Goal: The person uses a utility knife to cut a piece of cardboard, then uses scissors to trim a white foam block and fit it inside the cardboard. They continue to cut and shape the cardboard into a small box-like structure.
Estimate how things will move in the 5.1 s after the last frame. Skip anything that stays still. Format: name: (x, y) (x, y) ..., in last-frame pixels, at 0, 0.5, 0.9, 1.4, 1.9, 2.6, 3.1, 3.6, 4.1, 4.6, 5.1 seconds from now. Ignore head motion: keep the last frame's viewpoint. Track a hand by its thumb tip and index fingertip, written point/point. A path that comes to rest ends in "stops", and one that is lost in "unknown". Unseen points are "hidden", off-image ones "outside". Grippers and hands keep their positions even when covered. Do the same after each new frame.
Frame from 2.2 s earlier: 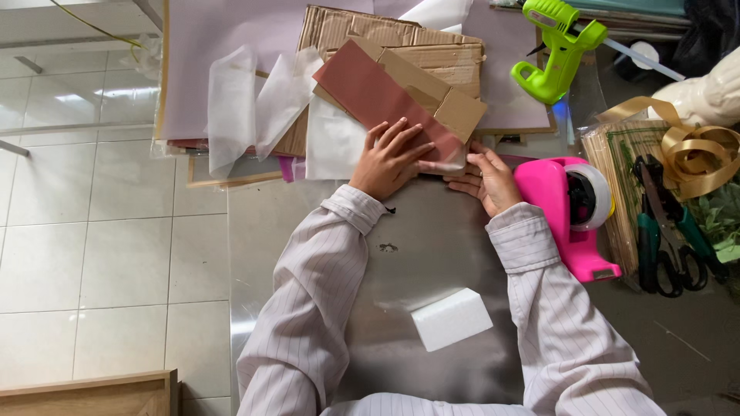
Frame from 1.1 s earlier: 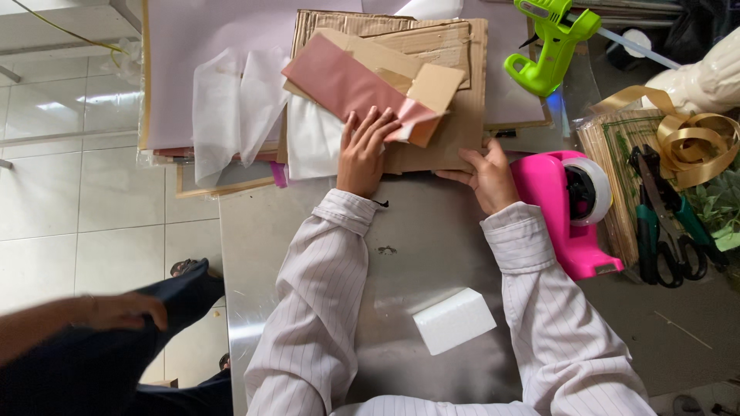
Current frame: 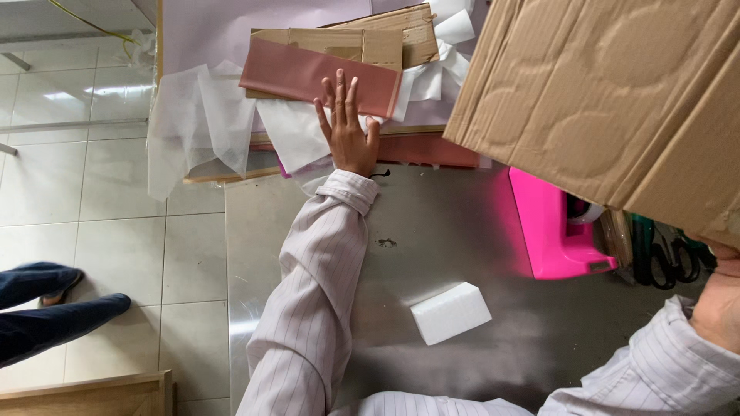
cardboard sheet with large round dents: (508, 103) (531, 129) (530, 154) (574, 182) (653, 76) (389, 130) (389, 130) (389, 130) (389, 130) (372, 101) (485, 134)
cardboard sheet with small round dents: hidden hidden hidden hidden (184, 112) (106, 172) (270, 105) (319, 113) (27, 191) (20, 256) (111, 164)
dusty pink wrapping sheet: (320, 77) (285, 89) stops
small cardboard strip: (341, 45) (289, 54) stops
left hand: (371, 121)/(354, 79) (351, 173)/(347, 132) (361, 199)/(347, 159) (394, 218)/(383, 173) (180, 254)/(134, 232) (68, 341)/(6, 315) (192, 278)/(147, 247) (284, 253)/(277, 221) (32, 342)/outside (32, 357)/outside (102, 264)/(82, 268)

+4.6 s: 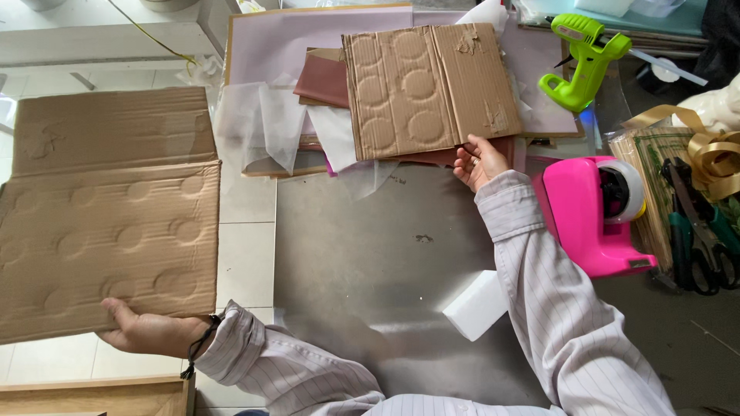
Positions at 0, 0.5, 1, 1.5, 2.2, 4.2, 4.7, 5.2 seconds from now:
cardboard sheet with large round dents: (425, 90) (548, 80) outside (542, 239) (670, 367) outside outside outside
cardboard sheet with small round dents: (110, 220) (189, 146) (396, 105) stops
blue AQUA cardboard flap: hidden hidden hidden (534, 223) (652, 414) hidden hidden (727, 317)
yellow utility knife: hidden hidden hidden hidden hidden hidden outside (655, 358)
left hand: (111, 307)/(84, 312) (181, 226)/(161, 232) (358, 134)/(322, 112) (424, 289)/(414, 229) (512, 352)/(502, 328) outside outside/(700, 322) outside/(720, 299)
right hand: (467, 138)/(464, 147) (584, 149)/(607, 129) (693, 301)/(734, 264) (577, 337)/(556, 318) (633, 363)/(643, 313) unknown

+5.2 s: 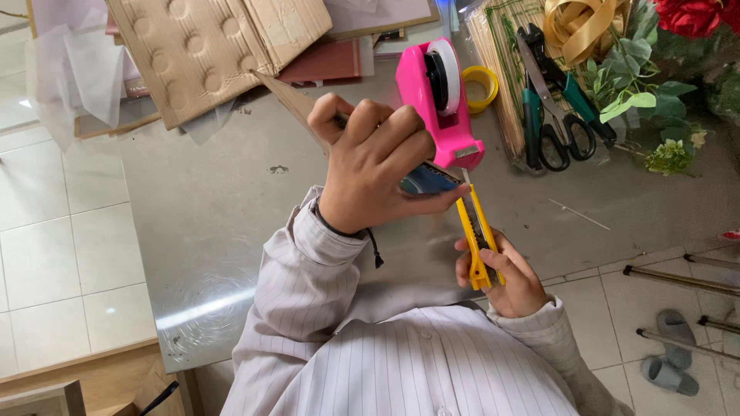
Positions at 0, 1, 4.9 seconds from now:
blue AQUA cardboard flap: (425, 179) (394, 192) (373, 190)
yellow utility knife: (476, 235) (583, 272) (563, 228)
left hand: (473, 186)/(418, 161) (406, 153)/(417, 138) (403, 139)/(412, 138)
right hand: (485, 258)/(473, 237) (585, 319)/(591, 263) (585, 265)/(534, 197)

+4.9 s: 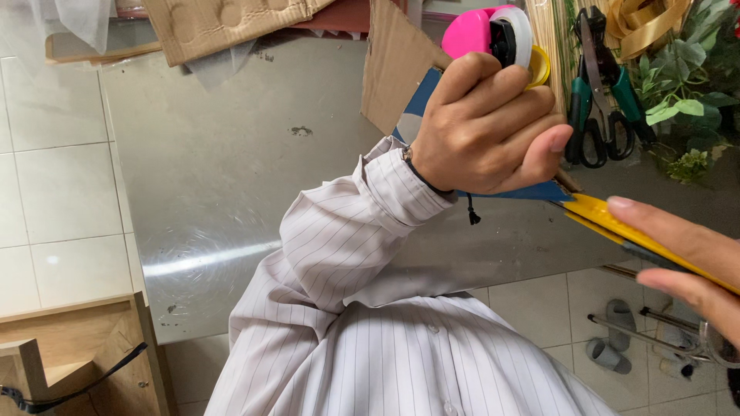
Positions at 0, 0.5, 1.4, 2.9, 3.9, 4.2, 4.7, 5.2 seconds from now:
cardboard sheet with large round dents: (397, 75) (405, 69) (401, 61) (406, 60) (426, 67) (412, 74) (401, 79) (394, 84)
blue AQUA cardboard flap: (486, 185) (496, 186) (495, 189) (492, 200) (504, 176) (496, 174) (489, 174) (485, 174)
yellow utility knife: (642, 240) (634, 244) (606, 243) (542, 246) (509, 233) (511, 237) (491, 228) (484, 227)
left hand: (563, 133)/(537, 128) (569, 129)/(547, 121) (551, 137)/(531, 128) (540, 126)/(523, 133) (561, 101)/(531, 111) (558, 103)/(526, 111) (547, 105)/(532, 98) (538, 98)/(530, 92)
right hand: (660, 281)/(613, 204) (656, 281)/(619, 201) (608, 285)/(583, 205) (541, 292)/(537, 234) (502, 266)/(520, 231) (508, 272)/(522, 238) (486, 258)/(502, 227) (479, 258)/(494, 226)

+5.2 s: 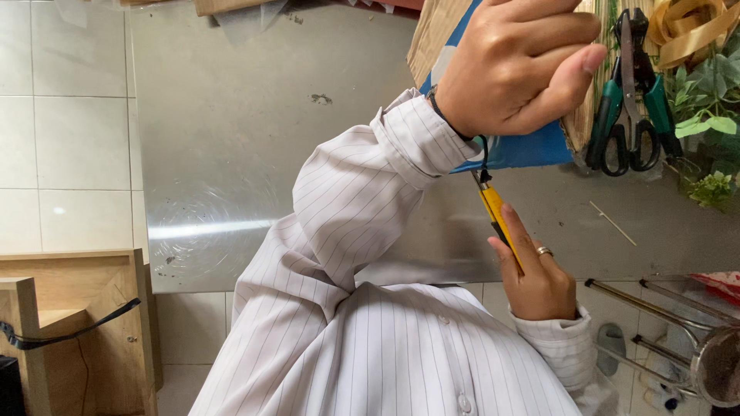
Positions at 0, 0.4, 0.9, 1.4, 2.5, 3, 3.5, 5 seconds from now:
cardboard sheet with large round dents: (437, 40) (427, 42) (424, 39) (436, 29) (448, 13) (163, 81) (170, 210) (332, 252)
blue AQUA cardboard flap: (518, 148) (509, 149) (508, 142) (520, 134) (447, 38) hidden hidden hidden
yellow utility knife: (498, 220) (493, 216) (485, 216) (478, 218) (477, 202) (638, 199) (687, 179) (687, 92)
left hand: (591, 64)/(578, 66) (589, 70)/(577, 66) (583, 64)/(571, 63) (602, 54)/(580, 57) outside outside outside/(20, 290) (185, 341)/(175, 322)
right hand: (488, 251)/(509, 218) (485, 252)/(502, 218) (478, 252)/(494, 222) (471, 251)/(488, 223) (477, 240)/(496, 218) (642, 238)/(629, 223) (648, 227)/(726, 185) (598, 331)/(709, 293)

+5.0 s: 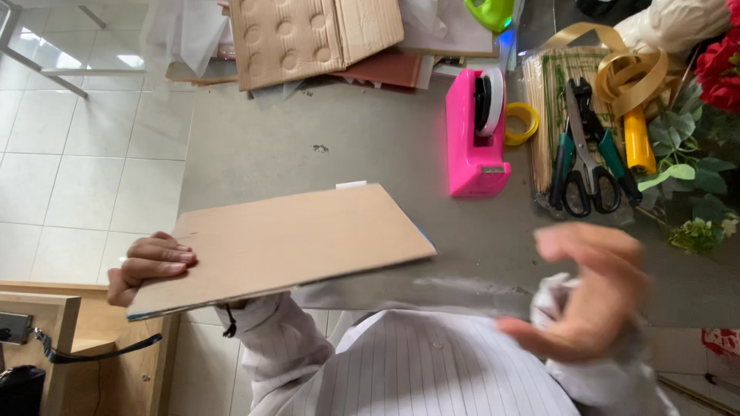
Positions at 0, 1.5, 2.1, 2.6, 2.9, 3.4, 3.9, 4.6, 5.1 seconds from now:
cardboard sheet with large round dents: (289, 245) (279, 182) (273, 128) (281, 150) (318, 198) (325, 189) (313, 189) (321, 184) (328, 181)
white foam block: (351, 185) (351, 185) (351, 185) (376, 222) (428, 247) (310, 217) (305, 221) (298, 215) (303, 213)
left hand: (159, 288)/(156, 274) (201, 171)/(213, 166) (258, 215)/(236, 139) (232, 165)/(214, 141) (268, 185)/(281, 151) (245, 205)/(297, 187) (223, 213)/(286, 192) (271, 249)/(279, 193) (282, 244)/(284, 189)
right hand: (521, 333)/(590, 280) (402, 156)/(445, 106) (311, 202)/(296, 176) (365, 261)/(371, 220) (414, 274)/(445, 221) (325, 237)/(302, 218) (315, 236)/(291, 230) (313, 239)/(300, 232) (320, 236)/(304, 228)

